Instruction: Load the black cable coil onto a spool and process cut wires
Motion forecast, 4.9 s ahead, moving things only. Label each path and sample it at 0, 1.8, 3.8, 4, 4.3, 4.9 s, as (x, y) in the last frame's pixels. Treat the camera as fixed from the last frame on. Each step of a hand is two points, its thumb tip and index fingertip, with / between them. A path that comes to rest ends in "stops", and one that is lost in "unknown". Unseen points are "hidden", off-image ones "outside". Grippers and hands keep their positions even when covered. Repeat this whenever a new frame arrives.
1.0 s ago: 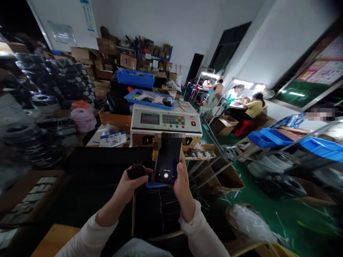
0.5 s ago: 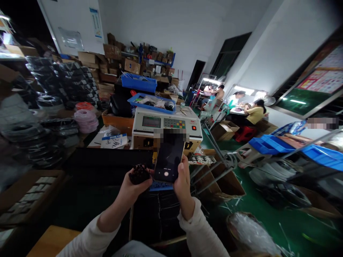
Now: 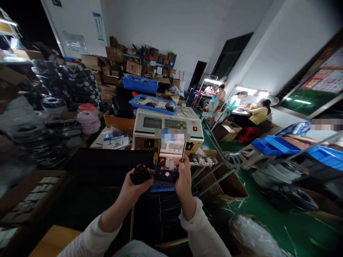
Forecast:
smartphone: (170, 156) hidden hidden (166, 228) (170, 184) (179, 158)
bundle of cut black wires: (140, 173) (147, 200) hidden (129, 215) (129, 182) (130, 159)
left hand: (155, 180)/(149, 173) (167, 209)/(159, 198) unknown

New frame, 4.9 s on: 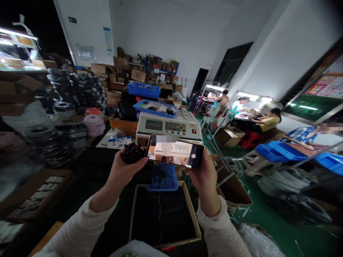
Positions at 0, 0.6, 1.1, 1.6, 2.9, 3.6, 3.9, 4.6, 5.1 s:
smartphone: (175, 152) (182, 150) (189, 149) (191, 149) (191, 145) (190, 144) (189, 144) (189, 144) (179, 162)
bundle of cut black wires: (133, 153) (140, 150) (147, 149) (150, 149) (151, 144) (150, 144) (151, 144) (150, 144) (148, 146)
left hand: (147, 157)/(142, 149) (155, 155)/(151, 147) (162, 154)/(157, 146) (165, 154)/(159, 146) (164, 149)/(160, 143) (165, 149)/(160, 143) (164, 149)/(160, 142) (163, 149)/(159, 143) (158, 155)/(156, 147)
right hand: (206, 148)/(194, 147) (208, 149)/(201, 144) (214, 150)/(208, 142) (212, 155)/(211, 141) (209, 151)/(210, 138) (207, 149)/(209, 137) (207, 148)/(209, 137) (207, 149)/(208, 137) (206, 163)/(193, 160)

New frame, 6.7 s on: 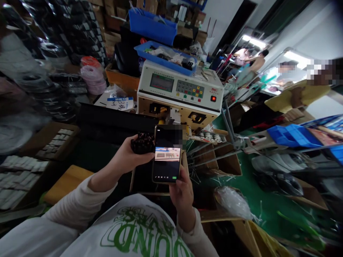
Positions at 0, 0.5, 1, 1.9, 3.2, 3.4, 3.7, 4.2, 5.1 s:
right hand: (176, 179)/(175, 164) (172, 177)/(174, 163) (174, 176)/(175, 164) (170, 173)/(171, 160) (166, 164)/(166, 157) (167, 164)/(166, 157) (167, 163)/(167, 156) (166, 164)/(165, 157) (164, 162)/(164, 155)

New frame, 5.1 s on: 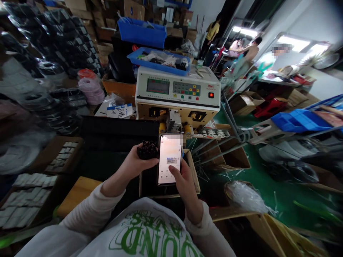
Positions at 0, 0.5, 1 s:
right hand: (169, 165)/(168, 158) (171, 165)/(171, 158) (175, 177)/(174, 156)

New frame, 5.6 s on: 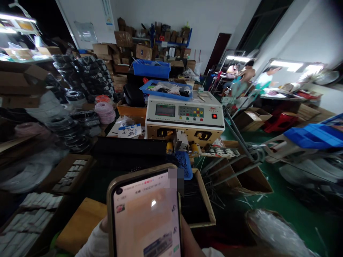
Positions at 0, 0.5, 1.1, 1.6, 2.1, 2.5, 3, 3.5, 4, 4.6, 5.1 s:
smartphone: (147, 225) (176, 190) (177, 189) (178, 189) (178, 188) (177, 188) (179, 188) (180, 187) stops
bundle of cut black wires: hidden (141, 177) (150, 178) (151, 178) (152, 178) (152, 178) (153, 177) (155, 177) (158, 179) (157, 176) (158, 176)
right hand: outside/(145, 215) (169, 218)/(176, 185) (178, 209)/(179, 185) (182, 201)/(179, 185) (185, 197)/(179, 185) (186, 195)/(179, 185) (187, 194)/(180, 184) (180, 199)/(180, 185) (176, 195)/(179, 182) (181, 198)/(180, 183) (181, 197)/(181, 184)

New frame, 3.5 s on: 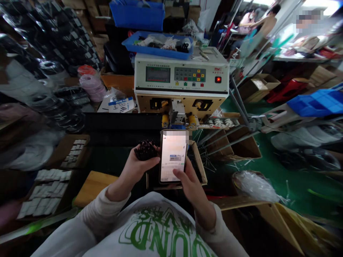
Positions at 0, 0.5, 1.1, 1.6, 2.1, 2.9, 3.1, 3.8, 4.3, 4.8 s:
bundle of cut black wires: (146, 150) (149, 152) (148, 149) (148, 148) (149, 148) (150, 148) stops
left hand: (161, 158)/(157, 150) (164, 159)/(159, 151) (163, 157)/(158, 149) (163, 157)/(159, 149) (163, 157)/(159, 149) (164, 158)/(159, 149) (164, 157)/(160, 150) stops
right hand: (173, 168)/(174, 155) (169, 165)/(173, 153) (174, 167)/(174, 154) (174, 167)/(175, 155) (179, 168)/(177, 156) (183, 164)/(176, 155) (183, 164)/(176, 156) (185, 165)/(179, 157) (185, 165)/(179, 156) (182, 165)/(178, 157)

